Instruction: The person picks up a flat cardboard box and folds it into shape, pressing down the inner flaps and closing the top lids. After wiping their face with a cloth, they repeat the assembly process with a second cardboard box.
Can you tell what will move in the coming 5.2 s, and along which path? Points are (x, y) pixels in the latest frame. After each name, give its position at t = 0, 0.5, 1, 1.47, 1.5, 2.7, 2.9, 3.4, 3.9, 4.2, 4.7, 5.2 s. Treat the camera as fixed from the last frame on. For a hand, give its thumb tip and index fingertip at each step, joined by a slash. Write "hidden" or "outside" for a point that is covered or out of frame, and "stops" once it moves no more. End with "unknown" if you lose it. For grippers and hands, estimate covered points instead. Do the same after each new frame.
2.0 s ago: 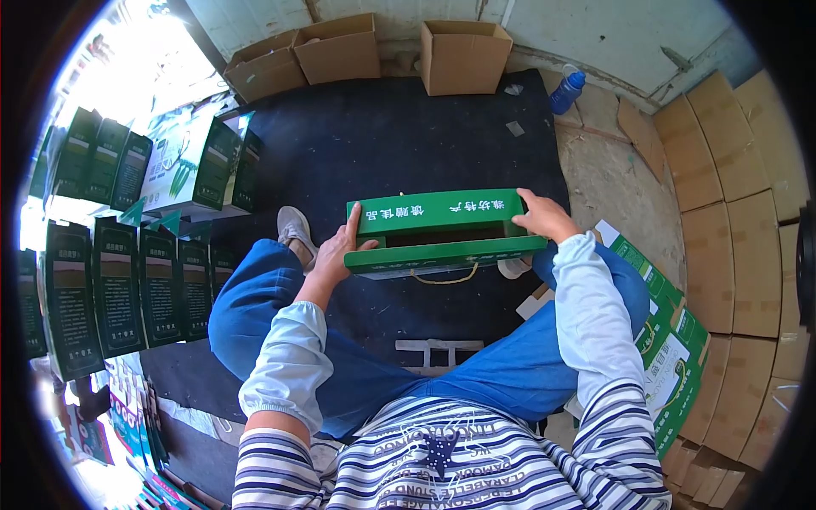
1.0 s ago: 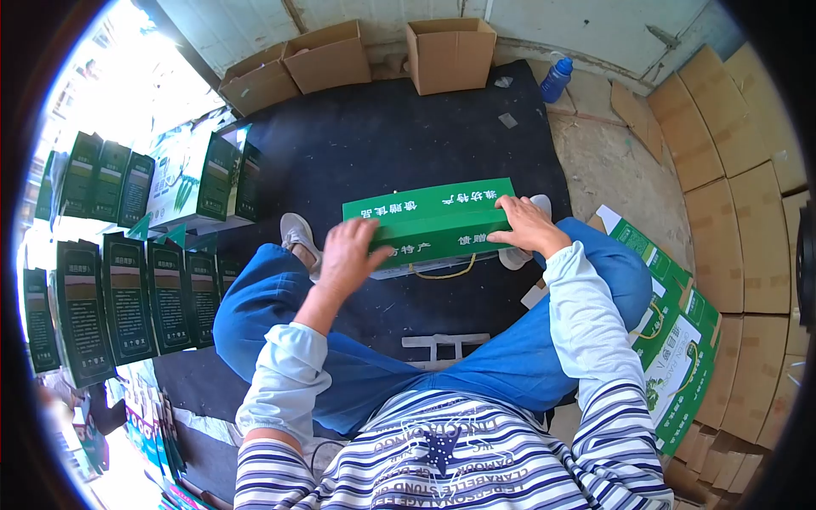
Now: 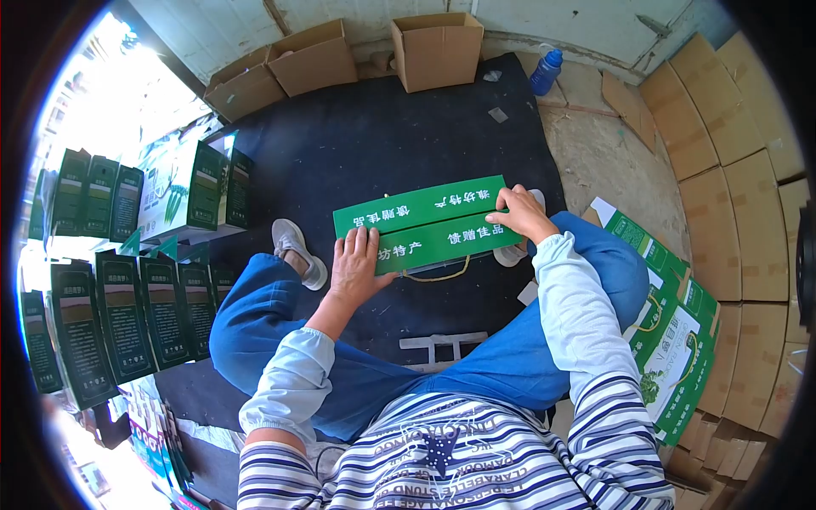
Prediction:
green and white radish gift box: (425, 227) (425, 223) (417, 252) (412, 254) (412, 250) (190, 161) (186, 157) (182, 164) (185, 161) (160, 174) stops
left hand: (393, 273)/(374, 228) (371, 268)/(324, 240) (350, 228)/(330, 225) (364, 267)/(350, 276) (365, 264)/(351, 271) (197, 154)/(175, 151) (148, 180)/(135, 177) (194, 274)/(181, 259) (207, 305)/(197, 287) (204, 306)/(194, 285) (223, 272)/(218, 258) (233, 289)/(226, 272)
right hand: (490, 220)/(502, 210) (494, 240)/(504, 218) (484, 223)/(497, 224) (469, 259)/(476, 261) (470, 256)/(477, 259) (235, 161)/(245, 149) (228, 153)/(241, 135) (226, 149)/(239, 132) (221, 151)/(235, 134) (175, 171)/(192, 150) (244, 225)/(244, 216) (362, 252)/(365, 246)

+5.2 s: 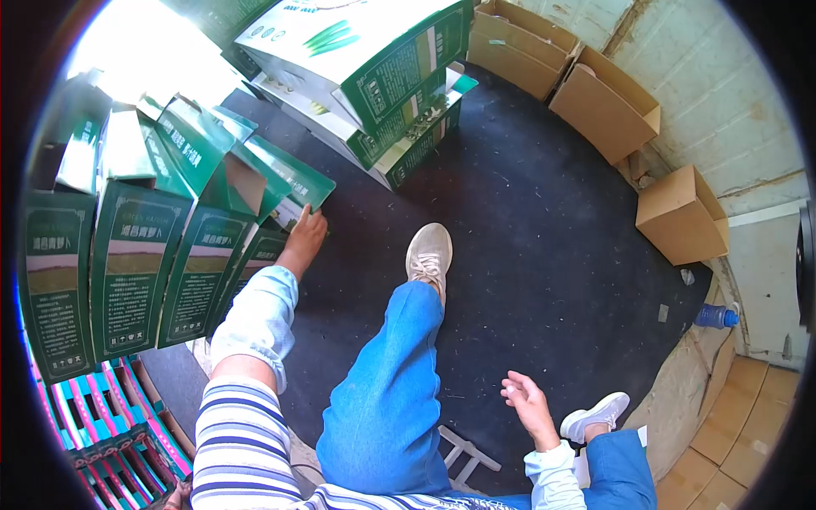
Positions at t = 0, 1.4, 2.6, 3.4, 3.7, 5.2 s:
green and white radish gift box: outside outside hidden (608, 398) (593, 402) (586, 425)
left hand: (316, 244)/(323, 218) (447, 440)/(461, 384) (601, 446)/(603, 417) (634, 455)/(642, 423) (623, 449)/(628, 425) (637, 426)/(647, 417)
right hand: (509, 388)/(509, 373) outside unknown

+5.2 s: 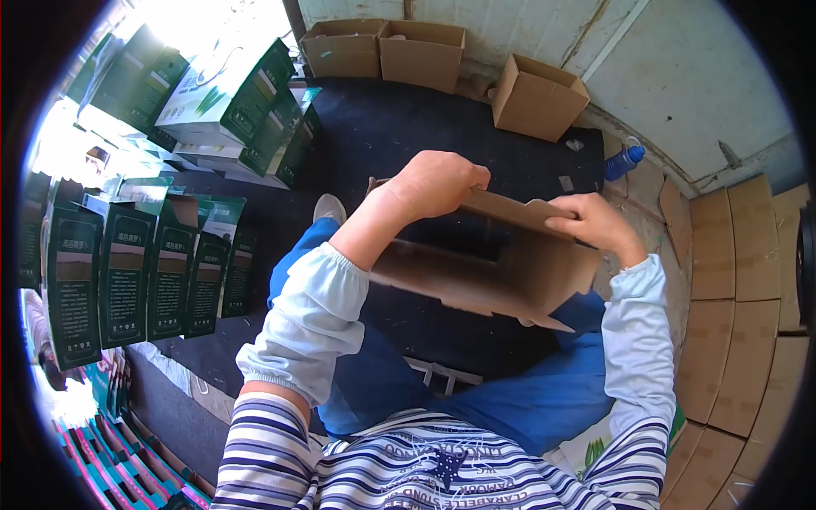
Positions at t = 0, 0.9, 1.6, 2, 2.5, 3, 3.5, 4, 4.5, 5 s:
green and white radish gift box: (478, 255) (485, 191) (489, 194) (495, 191) (497, 189) (491, 190) (494, 186) (483, 197) (504, 192) (501, 190)
left hand: (459, 190)/(472, 184) (443, 184)/(436, 156) (448, 191)/(445, 151) (469, 196)/(470, 147) (480, 205)/(486, 157) (473, 207)/(477, 158) (482, 207)/(486, 160) (482, 211)/(480, 172) (503, 219)/(488, 190) (501, 250)/(490, 204)
right hand: (549, 224)/(545, 213) (543, 215)/(543, 221) (537, 214)/(534, 209) (535, 209)/(534, 201) (530, 215)/(534, 203) (526, 131)/(521, 123) (503, 218)/(527, 216) (510, 290)/(510, 282) (523, 254)/(531, 220) (535, 111)/(551, 91)

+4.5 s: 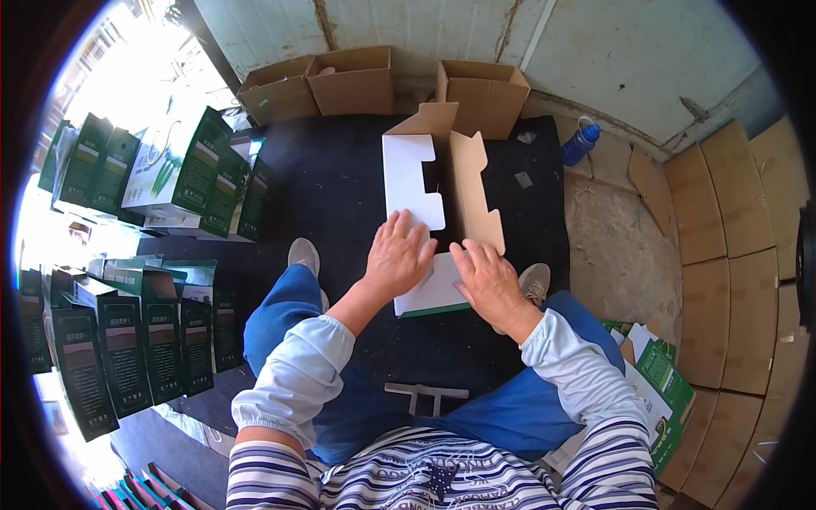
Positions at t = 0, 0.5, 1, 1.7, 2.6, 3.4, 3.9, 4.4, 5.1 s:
green and white radish gift box: (439, 217) (431, 215) (437, 218) (432, 227) (438, 217) (434, 214) (440, 265) (439, 170) (430, 269)
left hand: (435, 249)/(418, 221) (440, 278)/(422, 235) (449, 283)/(441, 247) (462, 299)/(446, 281) (420, 246)/(405, 206) (421, 238)/(401, 204) (342, 213)/(356, 240) (304, 201)/(327, 197) (349, 261)/(346, 254)
right hand: (460, 282)/(458, 247) (442, 131)/(454, 105) (447, 166)/(452, 160) (455, 178)/(475, 168) (478, 252)/(485, 213) (483, 238)/(495, 207) (537, 212)/(521, 245) (542, 222)/(533, 210) (511, 255)/(505, 261)

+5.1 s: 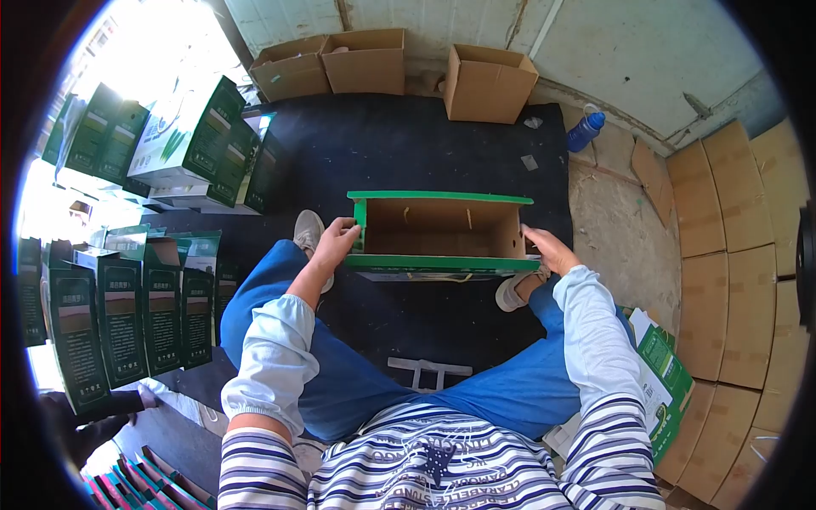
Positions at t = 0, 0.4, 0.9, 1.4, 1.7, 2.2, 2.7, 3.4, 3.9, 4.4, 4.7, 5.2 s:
left hand: (361, 225)/(357, 220) (374, 246)/(365, 207) (367, 248)/(365, 209) (385, 230)/(369, 224) (388, 237)/(376, 230) (383, 236)/(378, 231) (382, 232)/(373, 233) (379, 232)/(375, 200) (378, 237)/(385, 200) (378, 238)/(385, 201) (380, 237)/(386, 200) (419, 268)/(407, 220)
right hand: (521, 225)/(514, 232) (501, 232)/(515, 216) (517, 235)/(517, 223) (509, 269)/(513, 243) (506, 250)/(510, 247) (504, 239)/(515, 208) (510, 238)/(507, 205) (495, 237)/(496, 205) (494, 236)/(489, 203) (506, 239)/(487, 202) (508, 230)/(488, 201) (501, 236)/(493, 200)

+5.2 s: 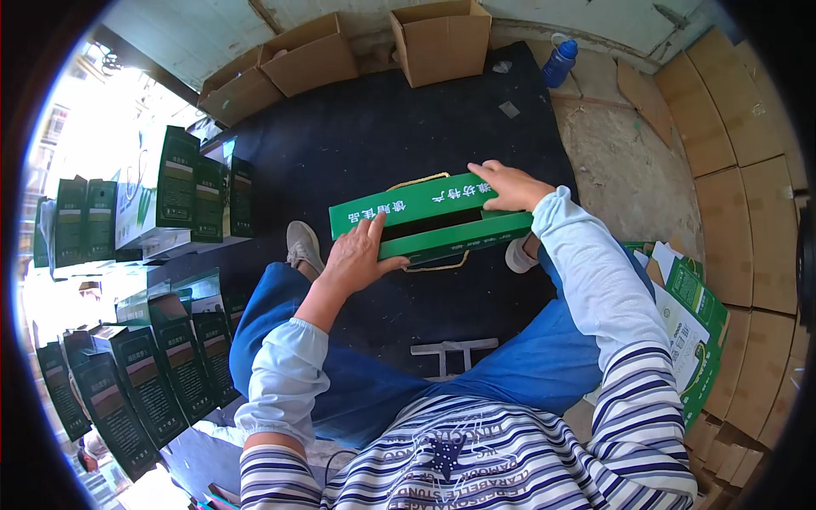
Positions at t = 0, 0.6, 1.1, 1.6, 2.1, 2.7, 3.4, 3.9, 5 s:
green and white radish gift box: (428, 218) (422, 228) (421, 226) (421, 223) (421, 222) (414, 222) (149, 179) (113, 193) (121, 184)
left hand: (405, 261)/(380, 213) (399, 272)/(381, 215) (399, 271)/(385, 224) (400, 269)/(391, 227) (404, 265)/(389, 221) (366, 271)/(339, 247) (116, 126)/(94, 129) (148, 165)/(123, 169) (327, 296)/(324, 249)
right hand: (489, 201)/(472, 164) (490, 214)/(491, 203) (488, 213)/(490, 206) (485, 212)/(491, 204) (484, 209)/(495, 202) (518, 241)/(514, 215) (274, 138)/(282, 146) (155, 184)/(162, 171) (617, 319)/(618, 314)

